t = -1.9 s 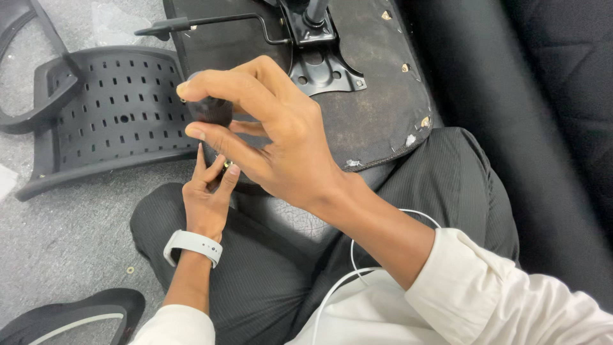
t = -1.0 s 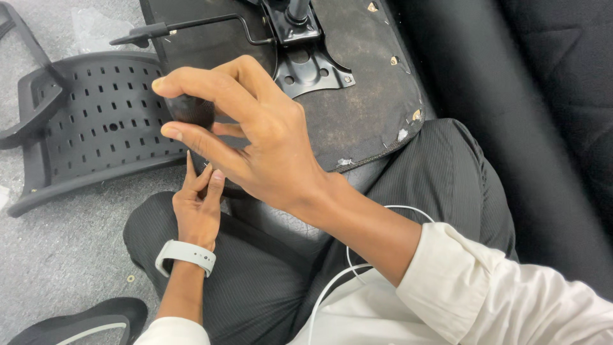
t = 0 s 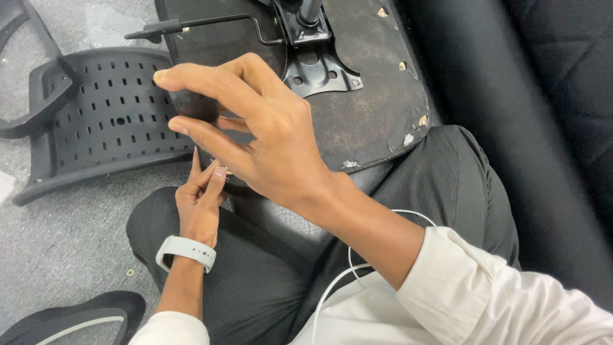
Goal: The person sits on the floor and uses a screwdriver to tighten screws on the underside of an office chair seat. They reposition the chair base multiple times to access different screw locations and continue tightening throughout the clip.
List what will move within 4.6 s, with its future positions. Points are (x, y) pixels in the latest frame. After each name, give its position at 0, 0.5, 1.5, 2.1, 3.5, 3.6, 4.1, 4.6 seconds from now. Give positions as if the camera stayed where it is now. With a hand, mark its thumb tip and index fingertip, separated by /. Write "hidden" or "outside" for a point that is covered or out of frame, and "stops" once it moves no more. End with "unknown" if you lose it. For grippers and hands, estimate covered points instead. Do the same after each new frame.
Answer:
black-handled screwdriver: (196, 105) (188, 115) (180, 124) (188, 120) (177, 129) (178, 130) (179, 134) (183, 132)
left hand: (221, 168)/(225, 156) (220, 171)/(227, 157) (216, 173)/(227, 162) (230, 175)/(213, 149) (231, 175)/(205, 142) (230, 173)/(210, 146) (232, 176)/(204, 144) (215, 173)/(216, 152)
right hand: (177, 127)/(171, 85) (179, 136)/(163, 99) (187, 142)/(159, 109) (180, 142)/(163, 98) (189, 142)/(155, 116) (187, 145)/(154, 117) (187, 150)/(162, 123) (174, 156)/(177, 129)

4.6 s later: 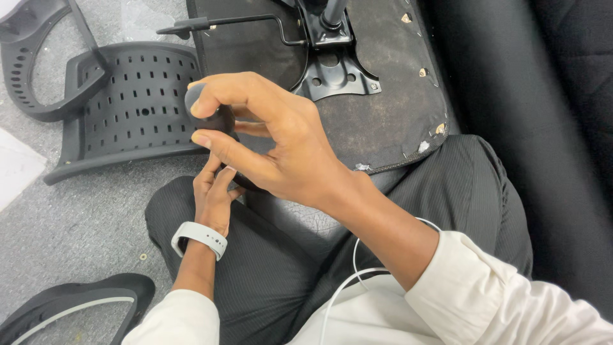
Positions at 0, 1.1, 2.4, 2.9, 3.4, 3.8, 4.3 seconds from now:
left hand: (233, 163)/(235, 143) (239, 161)/(224, 134) (233, 158)/(228, 135) (236, 160)/(225, 136) (240, 166)/(225, 136) (248, 164)/(227, 136) (249, 168)/(234, 139)
right hand: (203, 138)/(208, 112) (209, 135)/(204, 100) (218, 128)/(199, 100) (227, 127)/(193, 100) (221, 122)/(196, 93) (218, 132)/(188, 102) (204, 140)/(192, 113)

